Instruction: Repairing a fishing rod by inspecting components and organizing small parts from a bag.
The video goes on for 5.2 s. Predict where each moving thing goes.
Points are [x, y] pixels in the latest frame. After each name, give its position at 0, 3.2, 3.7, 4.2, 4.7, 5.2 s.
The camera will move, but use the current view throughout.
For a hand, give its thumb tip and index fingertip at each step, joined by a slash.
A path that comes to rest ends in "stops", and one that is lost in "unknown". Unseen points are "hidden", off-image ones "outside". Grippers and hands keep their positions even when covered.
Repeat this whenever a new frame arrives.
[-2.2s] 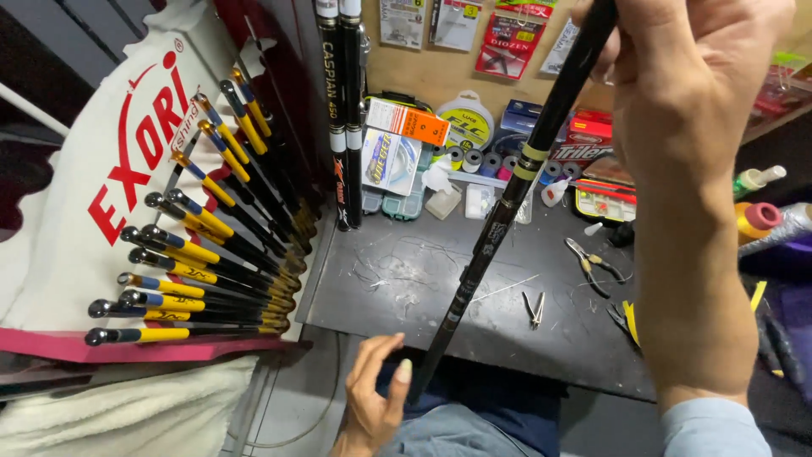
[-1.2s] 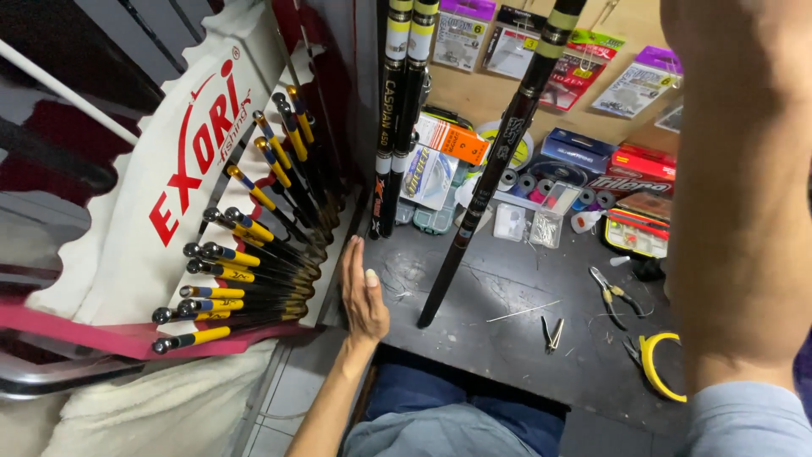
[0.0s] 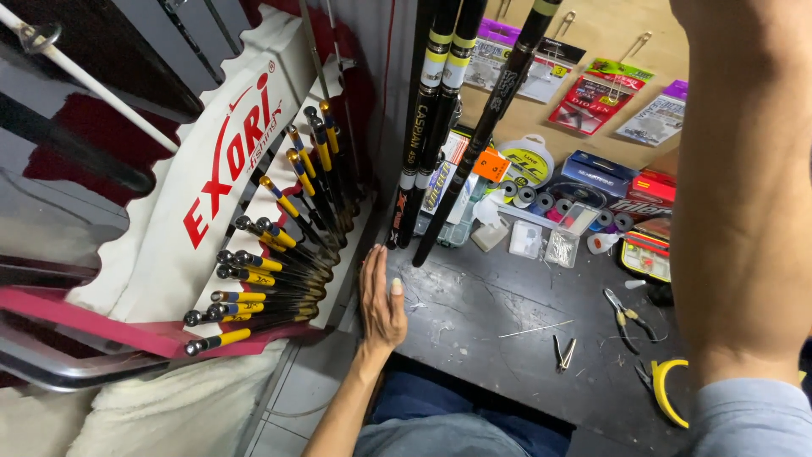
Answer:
black telescopic fishing rod with pale green bands: [481, 137] hidden hidden [463, 153] stops
left hand: [394, 286]/[386, 250] [436, 286]/[420, 262] [436, 286]/[420, 263] [430, 287]/[421, 263] stops

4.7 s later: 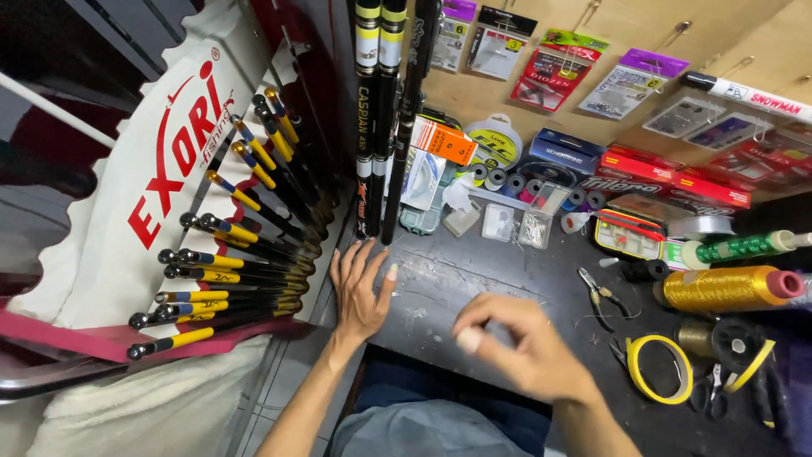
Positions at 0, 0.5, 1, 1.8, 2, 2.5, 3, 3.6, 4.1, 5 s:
left hand: [393, 273]/[387, 254] [394, 269]/[387, 252] [388, 275]/[387, 260] [359, 316]/[357, 315] [408, 359]/[408, 343] outside [488, 430]/[483, 421] [261, 157]/[226, 132] [250, 150]/[235, 138] [244, 164]/[245, 152]

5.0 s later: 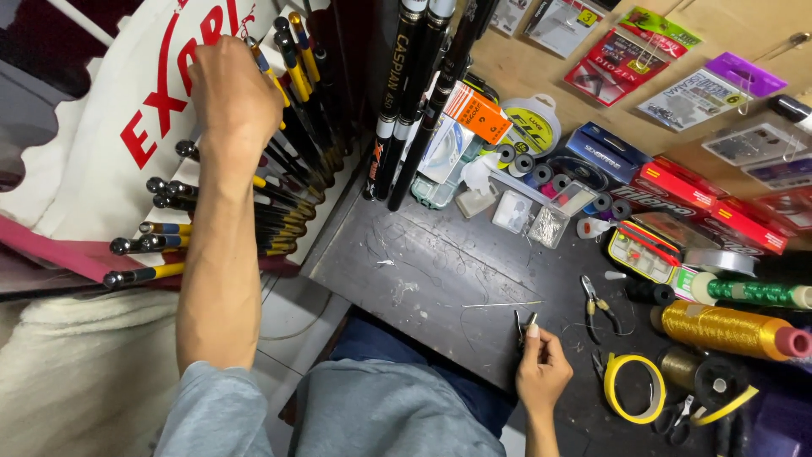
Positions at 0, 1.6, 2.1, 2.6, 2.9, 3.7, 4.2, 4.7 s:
plain black telescopic fishing rod: [299, 127] [282, 100] [275, 100] [266, 100] [228, 166] [307, 378] [437, 381] [460, 399]
silver rod end cap: hidden hidden hidden hidden hidden [237, 100] [549, 249] [577, 297]
left hand: [258, 93]/[261, 80] [195, 5]/outside unknown
right hand: [534, 331]/[530, 331] [534, 331]/[529, 331] [534, 331]/[528, 330] [535, 331]/[530, 331] [537, 331]/[532, 330] [539, 334]/[532, 334] [550, 335]/[541, 334] [569, 341]/[558, 337]

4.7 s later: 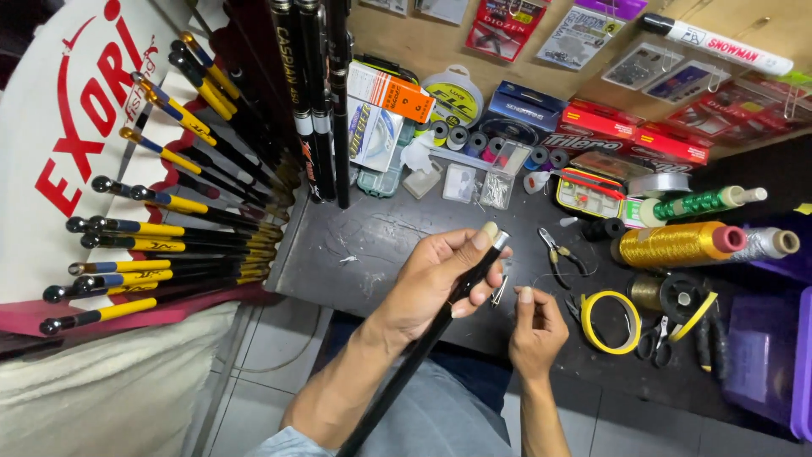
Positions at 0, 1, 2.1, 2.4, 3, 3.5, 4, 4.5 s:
plain black telescopic fishing rod: [412, 362] [410, 401] [428, 395] [413, 384] [384, 382] [394, 399] [395, 399] [399, 392]
silver rod end cap: [500, 240] [518, 295] [681, 335] hidden hidden hidden hidden hidden
left hand: [491, 236]/[509, 257] [516, 313]/[515, 323] [522, 324]/[532, 316] [496, 299]/[505, 295] [445, 290]/[453, 292] [449, 319]/[462, 317] [452, 318]/[464, 304] [457, 312]/[468, 297]
right hand: [528, 292]/[518, 291] [531, 292]/[509, 289] [706, 342]/[686, 330] outside unknown

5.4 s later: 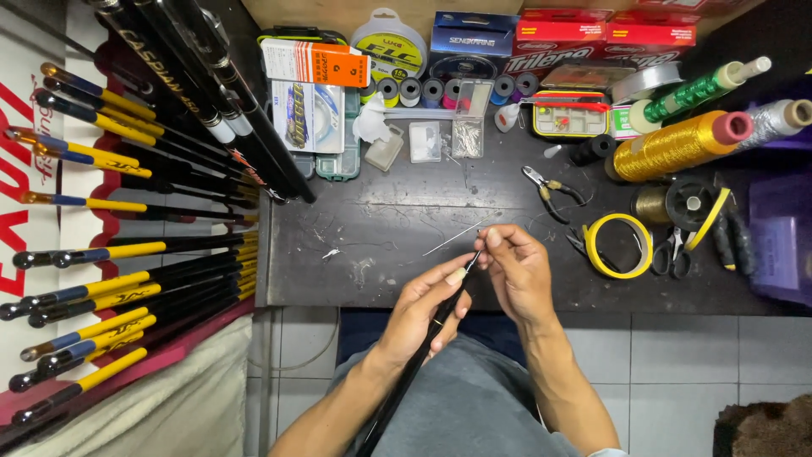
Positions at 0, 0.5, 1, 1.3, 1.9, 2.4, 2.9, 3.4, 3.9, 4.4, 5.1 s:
plain black telescopic fishing rod: [409, 376] [403, 381] [417, 346] [402, 355] [365, 346] [378, 315] [386, 310] [407, 300] [425, 290] [433, 259] [416, 262]
left hand: [456, 279]/[473, 255] [463, 293]/[481, 268] [445, 330]/[457, 298] [421, 347]/[430, 324] [358, 348]/[368, 335] [338, 342]/[344, 337] [342, 343]/[339, 333] [391, 325]/[395, 306] [497, 233]/[524, 243] [500, 201]/[497, 207] [474, 194]/[475, 177]
right hand: [492, 234]/[483, 234] [518, 227]/[519, 209] [522, 250]/[519, 235] [534, 257]/[538, 243] [518, 254]/[543, 207] [562, 192]/[573, 181] [582, 254]/[590, 236] [547, 244]/[558, 232] [510, 245]/[522, 233] [511, 215]/[514, 208] [491, 180]/[503, 171]

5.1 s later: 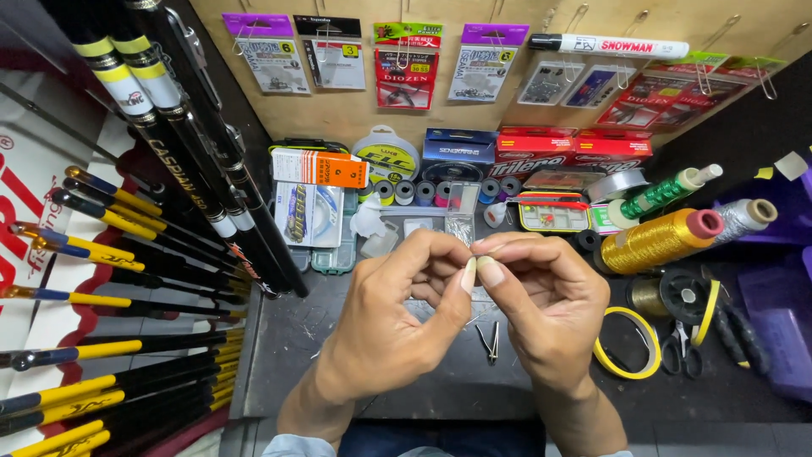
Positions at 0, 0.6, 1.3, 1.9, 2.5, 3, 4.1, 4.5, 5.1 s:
plain black telescopic fishing rod: [412, 355] [388, 380] [383, 384] [382, 382] [385, 374] [391, 363] [406, 392] [378, 420] [334, 431]
left hand: [472, 280]/[472, 263] [469, 275]/[468, 257] [471, 264]/[469, 249] [477, 265]/[481, 237] [457, 235]/[461, 235] [432, 225]/[437, 225] [410, 350]/[412, 324] outside outside
right hand: [487, 268]/[498, 259] [483, 261]/[529, 241] [485, 259]/[525, 260] [488, 257]/[527, 259] [473, 266]/[512, 256] [447, 292]/[477, 262] [462, 355]/[462, 342] [466, 375]/[465, 362] [447, 399]/[451, 379]

